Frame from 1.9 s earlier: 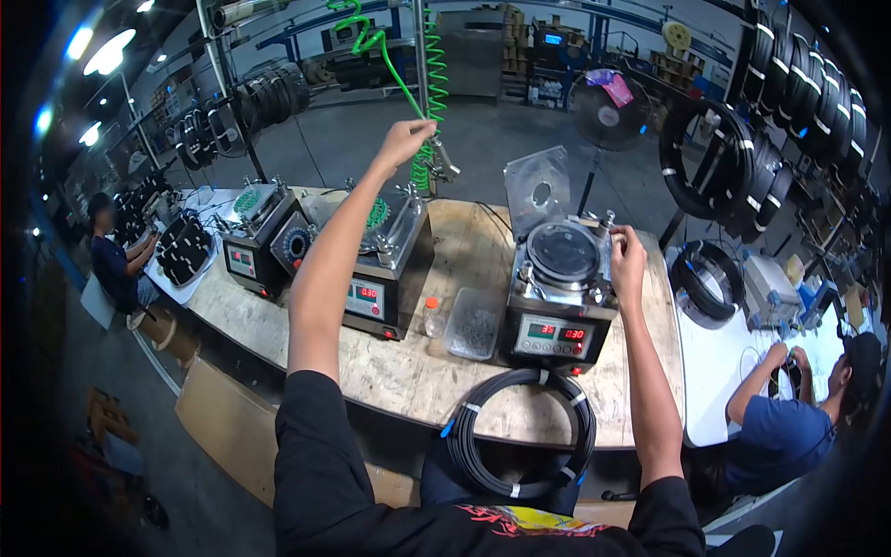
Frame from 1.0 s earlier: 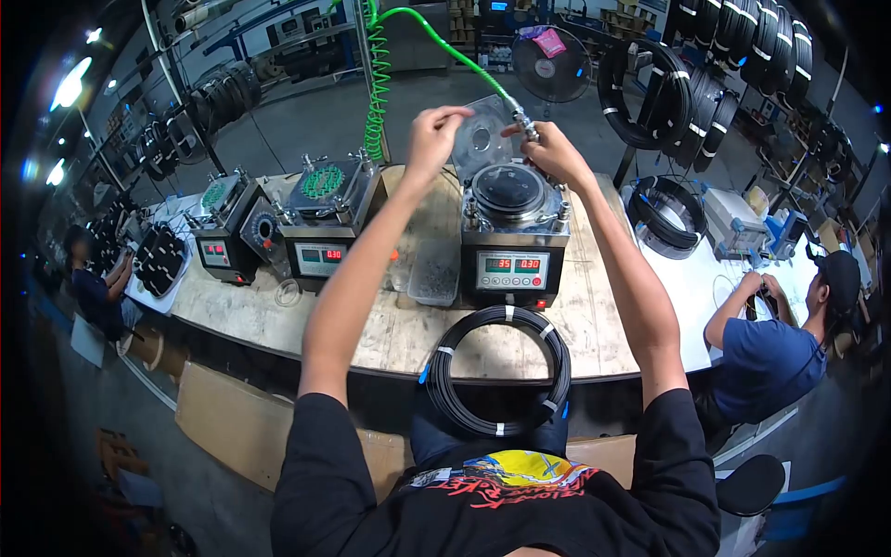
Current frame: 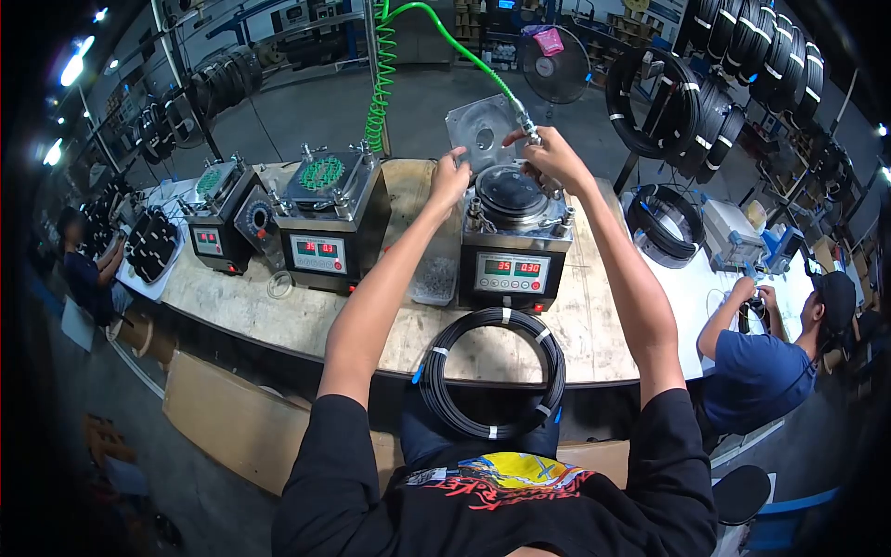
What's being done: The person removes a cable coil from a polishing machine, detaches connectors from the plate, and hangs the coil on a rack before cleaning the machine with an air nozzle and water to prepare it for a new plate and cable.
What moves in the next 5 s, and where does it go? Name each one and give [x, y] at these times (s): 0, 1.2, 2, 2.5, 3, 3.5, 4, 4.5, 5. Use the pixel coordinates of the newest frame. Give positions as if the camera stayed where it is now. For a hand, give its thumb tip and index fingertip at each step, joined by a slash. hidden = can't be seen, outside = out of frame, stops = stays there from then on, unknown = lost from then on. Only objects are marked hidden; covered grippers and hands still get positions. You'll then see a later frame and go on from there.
metal air nozzle on green hose: [536, 145] [534, 106] [579, 145] [563, 145] [518, 158] [558, 138] [568, 138] [556, 140] [424, 140]
round black polishing pad: [511, 191] [511, 191] [527, 197] [521, 190] [465, 145] [516, 189] stops
left hand: [465, 165]/[462, 151] [465, 172]/[458, 140] [510, 214]/[537, 197] [500, 171]/[517, 154] [458, 154]/[449, 136] [505, 185]/[520, 177] [504, 209]/[516, 192] [517, 188]/[525, 175] [402, 80]/[410, 68]
right hand: [527, 152]/[508, 148] [518, 106]/[506, 99] [563, 144]/[550, 136] [549, 151]/[534, 140] [509, 156]/[501, 136] [554, 146]/[548, 115] [550, 137]/[542, 115] [538, 142]/[533, 129] [451, 149]/[444, 123]

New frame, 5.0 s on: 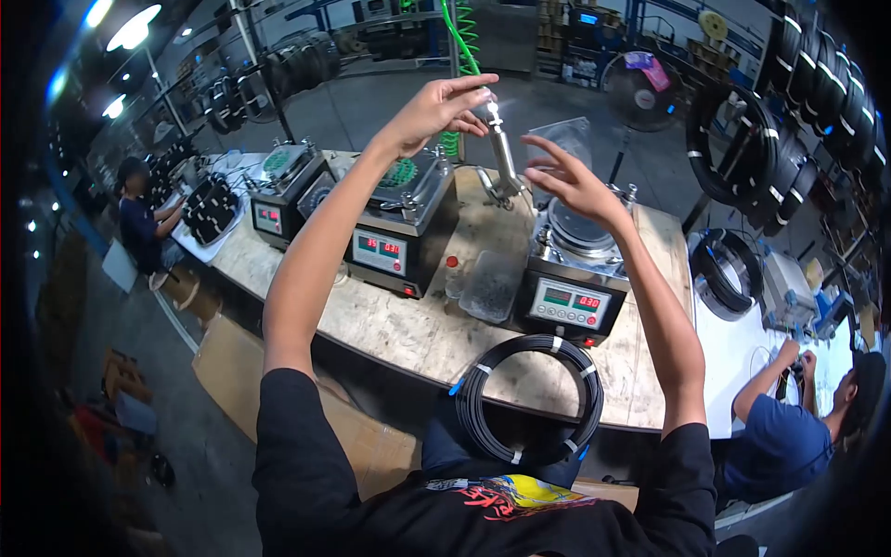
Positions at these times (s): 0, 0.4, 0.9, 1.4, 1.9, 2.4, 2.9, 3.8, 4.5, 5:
metal air nozzle on green hose: [503, 160] [474, 145] [433, 140] hidden hidden hidden hidden hidden hidden hidden
small clear bottle with orange cap: [454, 278] [454, 278] [454, 278] [454, 278] [450, 274] [536, 176] [635, 219] [605, 195] [597, 187] [599, 189]
left hand: [485, 94]/[494, 81] [478, 107]/[473, 108] [437, 100]/[432, 116] [440, 146]/[439, 140] [463, 286]/[448, 259] [543, 188]/[526, 163] [562, 187]/[557, 164] [545, 215]/[539, 181] [546, 212]/[530, 179] [603, 195]/[594, 170]
right hand: [530, 174]/[525, 143] [622, 204]/[627, 180] [626, 201]/[628, 181] [625, 203]/[626, 185] [624, 208]/[625, 190] [608, 211]/[615, 185] [644, 234]/[644, 202] [605, 191]/[605, 188] [602, 177]/[599, 172] [588, 210]/[599, 173]

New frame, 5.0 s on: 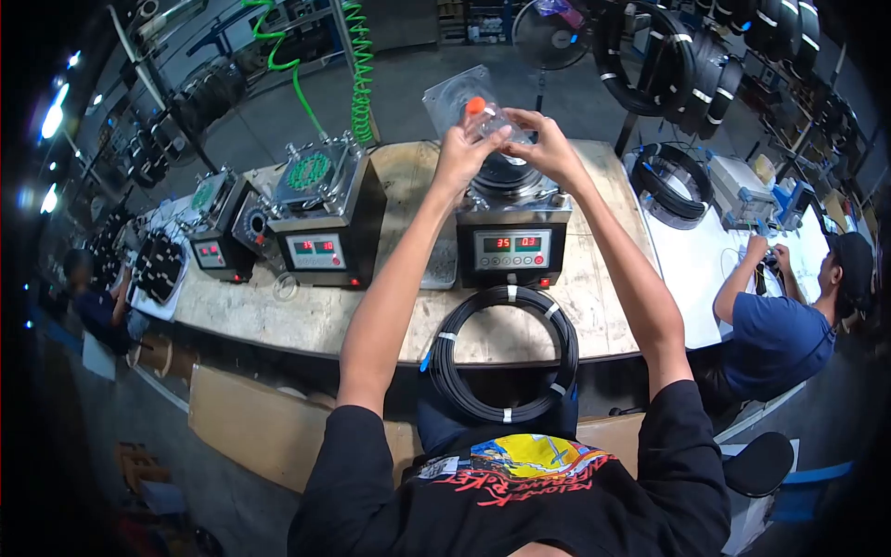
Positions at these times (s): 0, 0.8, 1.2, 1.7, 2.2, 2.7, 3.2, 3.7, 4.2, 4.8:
square metal polishing plate with blue connectors: [461, 100] [461, 100] [461, 100] [490, 113] [511, 123] [510, 147] [509, 156] stops
small clear bottle with orange cap: [491, 121] [390, 251] [395, 257] stops
left hand: [507, 130]/[495, 109] [404, 247]/[386, 238] [437, 157]/[424, 145] [464, 136]/[459, 125] [486, 143]/[460, 100] [475, 149]/[461, 130] [469, 167]/[456, 142] [483, 196]/[468, 149] [501, 138]/[496, 115] [490, 133]/[491, 122]
right hand: [498, 150]/[501, 112] [552, 150]/[544, 130] [549, 152]/[542, 133] [525, 106]/[523, 114] [546, 118]/[552, 104] [546, 149]/[552, 131] [544, 155]/[547, 143] [545, 187]/[549, 154] [536, 147]/[540, 128] [523, 134]/[527, 121]

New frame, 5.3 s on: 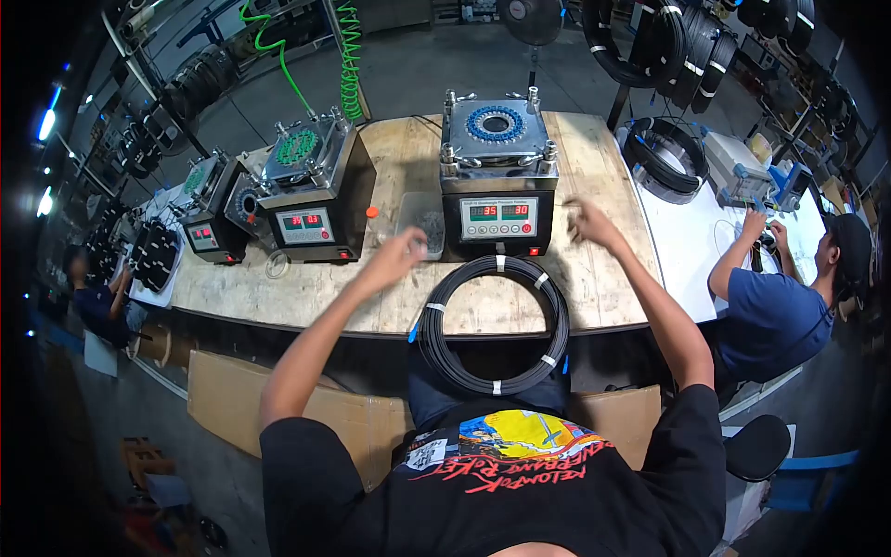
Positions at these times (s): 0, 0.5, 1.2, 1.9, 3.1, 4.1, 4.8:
black cable coil with blue connectors: [494, 324] [494, 326] [490, 331] [484, 324] [469, 319] stops
left hand: [425, 252]/[425, 233] [430, 307]/[434, 274] [431, 289]/[439, 284] [484, 228]/[487, 214] [429, 210]/[435, 210] [425, 235]/[421, 233] [430, 218]/[431, 216]
right hand: [564, 217]/[560, 203] [551, 304]/[554, 282] [590, 312]/[577, 294] [496, 232]/[492, 228] [497, 232]/[488, 221] [500, 236]/[491, 227] [498, 236]/[489, 229]

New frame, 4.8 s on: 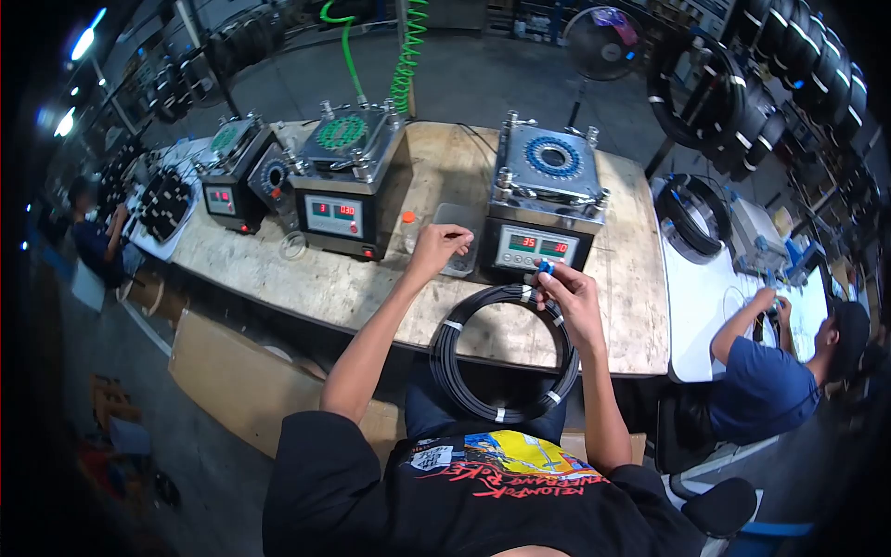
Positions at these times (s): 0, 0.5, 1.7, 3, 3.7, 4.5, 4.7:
left hand: [470, 237]/[471, 235] [529, 256]/[535, 250] [520, 263]/[530, 253] [446, 257]/[450, 252] [457, 245]/[456, 247] [490, 231]/[497, 228] [532, 241]/[532, 237]
right hand: [544, 275]/[534, 264] [544, 276]/[535, 266] [536, 276]/[528, 270] [547, 277]/[557, 275] stops

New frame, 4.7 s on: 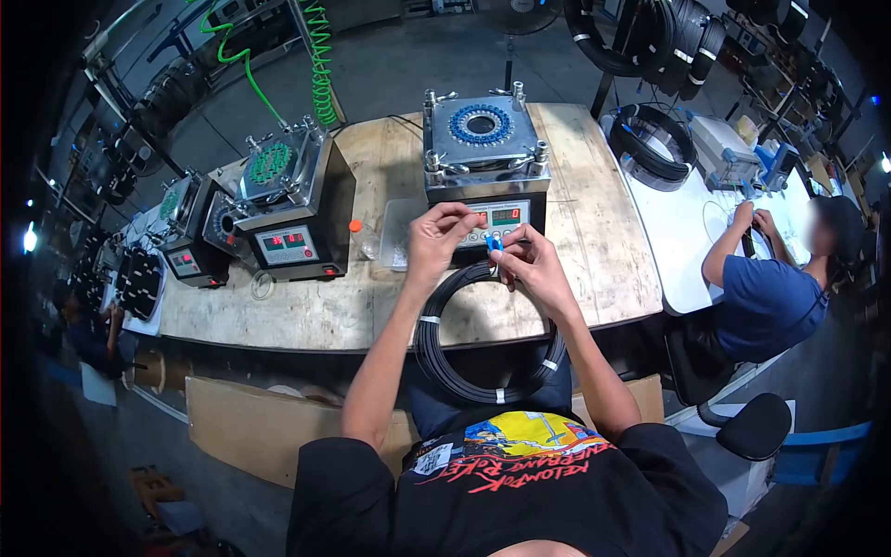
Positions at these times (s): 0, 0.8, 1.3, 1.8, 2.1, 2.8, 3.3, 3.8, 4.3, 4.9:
black cable coil with blue connectors: [490, 334] [492, 332] [491, 334] [491, 335] [492, 339] [493, 335] [495, 335] [494, 332] [495, 333] [541, 319]
left hand: [472, 219]/[472, 214] [486, 237]/[485, 231] [485, 237]/[488, 229] [488, 249]/[486, 217] [487, 251]/[485, 224] [474, 345]/[480, 334] [440, 301]/[437, 289] [447, 309]/[428, 294] [447, 312]/[428, 295] [496, 280]/[480, 247]
right hand: [496, 252]/[505, 246] [493, 253]/[500, 252] [494, 250]/[499, 249] [498, 247]/[503, 245] [497, 253]/[495, 223] [524, 344]/[510, 330] [547, 301]/[546, 290] [552, 312]/[551, 290] [540, 315]/[556, 294] [610, 325]/[616, 291]

